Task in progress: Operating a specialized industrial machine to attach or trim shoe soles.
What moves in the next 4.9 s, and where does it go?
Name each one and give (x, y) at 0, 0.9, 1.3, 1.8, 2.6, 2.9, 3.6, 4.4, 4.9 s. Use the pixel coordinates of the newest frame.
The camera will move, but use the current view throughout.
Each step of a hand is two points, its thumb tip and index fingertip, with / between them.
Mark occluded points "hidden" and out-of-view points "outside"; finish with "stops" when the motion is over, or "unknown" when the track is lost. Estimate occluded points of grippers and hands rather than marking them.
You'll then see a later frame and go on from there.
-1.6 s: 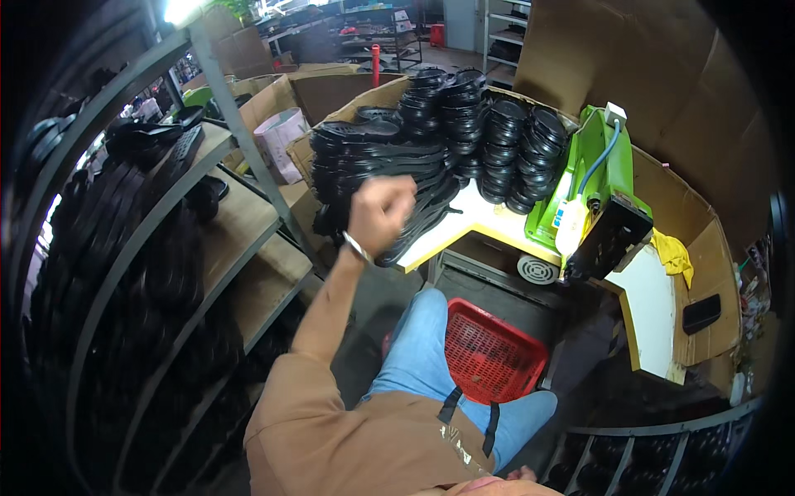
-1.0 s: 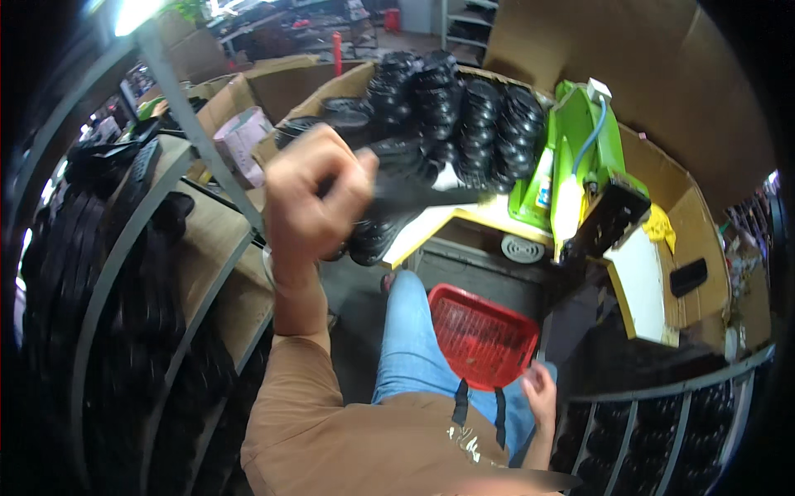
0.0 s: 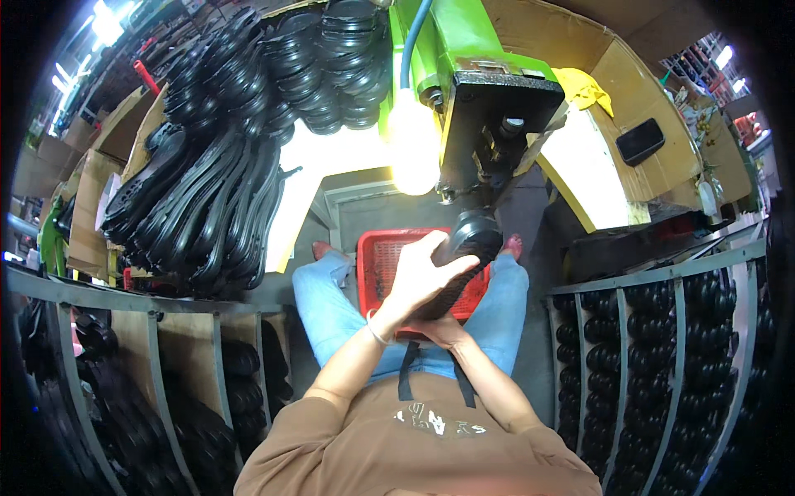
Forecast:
black rubber shoe sole: (457, 258) (486, 247) (482, 229) (492, 233) (439, 232) (407, 237) (465, 222) (418, 233) (444, 232)
left hand: (471, 261)/(446, 252) (464, 255)/(452, 224) (456, 249)/(444, 223) (460, 247)/(449, 225) (378, 252)/(367, 225) (345, 261)/(338, 237) (424, 239)/(409, 212) (387, 261)/(379, 241) (440, 247)/(433, 231)
right hand: (409, 324)/(405, 297) (523, 276)/(532, 254) (529, 242)/(533, 216) (533, 245)/(541, 222) (493, 231)/(518, 200) (456, 234)/(484, 198) (508, 226)/(535, 201) (444, 231)/(471, 205) (431, 272)/(431, 246)

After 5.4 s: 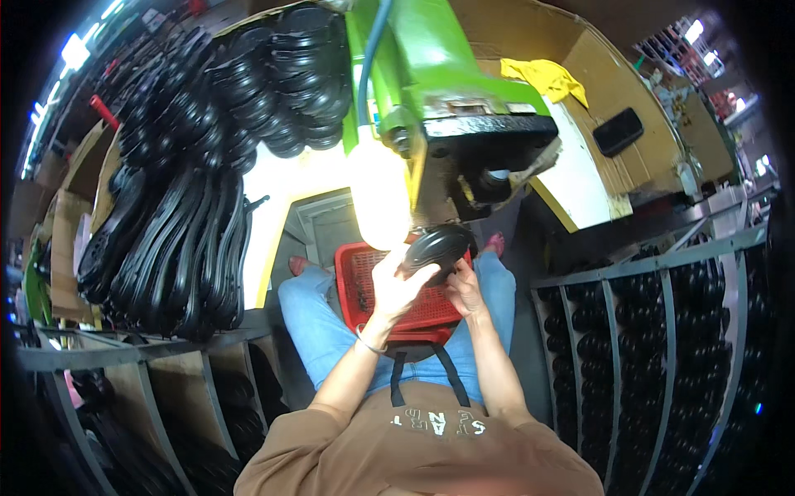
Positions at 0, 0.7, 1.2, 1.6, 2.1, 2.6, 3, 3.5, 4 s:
black rubber shoe sole: (439, 250) (450, 263) (456, 263) (451, 270) (442, 244) (452, 259) (468, 249) (447, 253) (481, 236)
left hand: (432, 270)/(420, 245) (375, 220)/(373, 187) (373, 218)/(371, 180) (396, 260)/(389, 227) (439, 259)/(430, 248) (428, 268)/(418, 252) (434, 272)/(425, 257) (429, 262)/(417, 247) (424, 263)/(416, 249)
right hand: (446, 275)/(447, 254) (463, 304)/(472, 282) (467, 305)/(477, 284) (458, 307)/(464, 280) (416, 301)/(406, 273) (475, 281)/(485, 259) (502, 260)/(515, 232) (457, 271)/(468, 248) (518, 237)/(543, 207)

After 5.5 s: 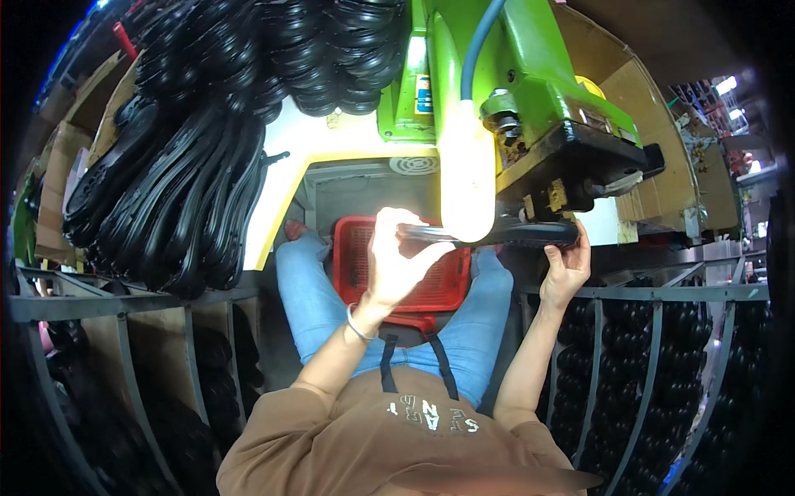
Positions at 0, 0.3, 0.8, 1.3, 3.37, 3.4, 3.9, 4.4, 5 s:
black rubber shoe sole: (497, 232) (512, 226) (466, 230) (441, 243) (463, 237) (459, 236) (431, 255) (490, 267) (581, 149)
left hand: (445, 249)/(420, 224) (464, 237)/(431, 214) (375, 245)/(356, 219) (383, 274)/(377, 254) (349, 238)/(337, 213) (344, 239)/(334, 214) (354, 282)/(346, 258) (388, 301)/(399, 294) (335, 61)/(338, 49)
right hand: (544, 243)/(576, 220) (559, 237)/(587, 217) (498, 243)/(531, 210) (446, 250)/(476, 221) (493, 239)/(507, 220) (486, 240)/(502, 219) (426, 257)/(477, 218) (429, 292)/(437, 273) (576, 185)/(581, 169)

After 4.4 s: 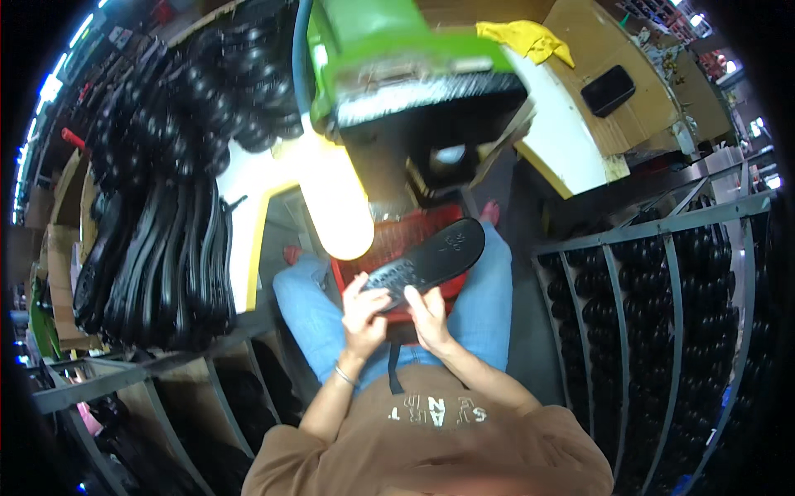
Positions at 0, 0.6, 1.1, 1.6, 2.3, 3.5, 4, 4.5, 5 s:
black rubber shoe sole: (426, 263) (527, 95) (530, 100) (520, 141) (520, 141) hidden hidden hidden hidden
black rubber shoe sole: (188, 59) (188, 59) (180, 43) (352, 279) (415, 263) (432, 254) (454, 223) (410, 233) (373, 253)
left hand: (373, 310)/(379, 301) (223, 120)/(218, 110) (132, 67)/(141, 66) (272, 264)/(286, 263) (420, 275)/(386, 239) (417, 263)/(397, 239) (415, 257)/(395, 220) (357, 274)/(340, 248) (328, 294)/(314, 277)
right hand: (410, 290)/(414, 269) (540, 133)/(542, 115) (538, 130)/(544, 123) (397, 309)/(398, 263) (430, 305)/(427, 279) (448, 291)/(449, 265) (506, 228)/(523, 203) (471, 226)/(490, 188) (409, 245)/(429, 192)

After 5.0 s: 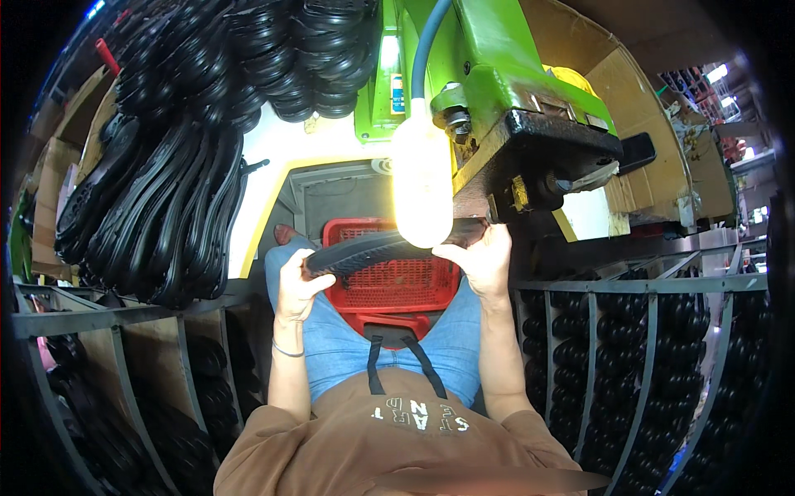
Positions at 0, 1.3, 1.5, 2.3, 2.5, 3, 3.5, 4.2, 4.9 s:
black rubber shoe sole: (391, 248) (450, 247) (455, 255) (460, 250) (482, 241) (470, 229) (483, 229) (449, 213) (389, 247)
left hand: (335, 278)/(324, 258) (438, 253)/(426, 236) (432, 260)/(422, 240) (446, 247)/(426, 224) (435, 249)/(424, 233) (390, 245)/(375, 224) (438, 246)/(417, 226) (364, 246)/(353, 222) (333, 291)/(322, 277)
right hand: (437, 250)/(468, 204) (432, 283)/(426, 257) (460, 280)/(465, 262) (472, 266)/(482, 250) (507, 257)/(527, 238) (511, 239)/(539, 207) (542, 233)/(567, 204) (498, 241)/(526, 202) (416, 255)/(454, 211)

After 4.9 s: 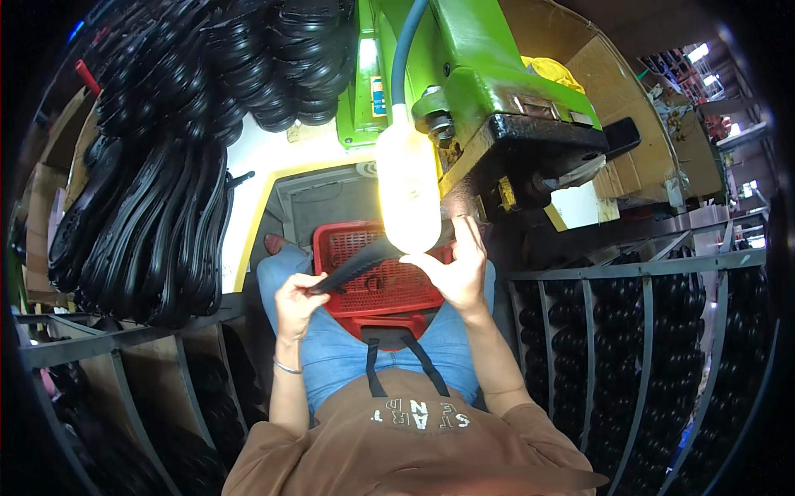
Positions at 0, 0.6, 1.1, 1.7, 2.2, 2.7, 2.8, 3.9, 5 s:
black rubber shoe sole: (379, 254) (420, 263) (464, 241) (583, 140) (543, 120) (550, 115) (560, 121) (567, 176) hidden
black rubber shoe sole: (82, 213) (82, 213) (82, 213) (82, 213) (82, 213) (82, 213) (74, 216) (352, 306) (440, 262)
left hand: (327, 297)/(316, 285) (409, 281)/(399, 263) (423, 265)/(403, 239) (274, 261)/(270, 249) (109, 269)/(96, 257) (89, 273)/(88, 273) (91, 265)/(90, 265) (324, 272)/(310, 264) (440, 269)/(428, 240)
right hand: (407, 257)/(441, 211) (421, 271)/(442, 231) (428, 260)/(450, 221) (573, 175)/(575, 162) (543, 169)/(542, 151) (522, 146)/(525, 147) (531, 148)/(533, 148) (405, 307)/(419, 247) (455, 295)/(454, 268)

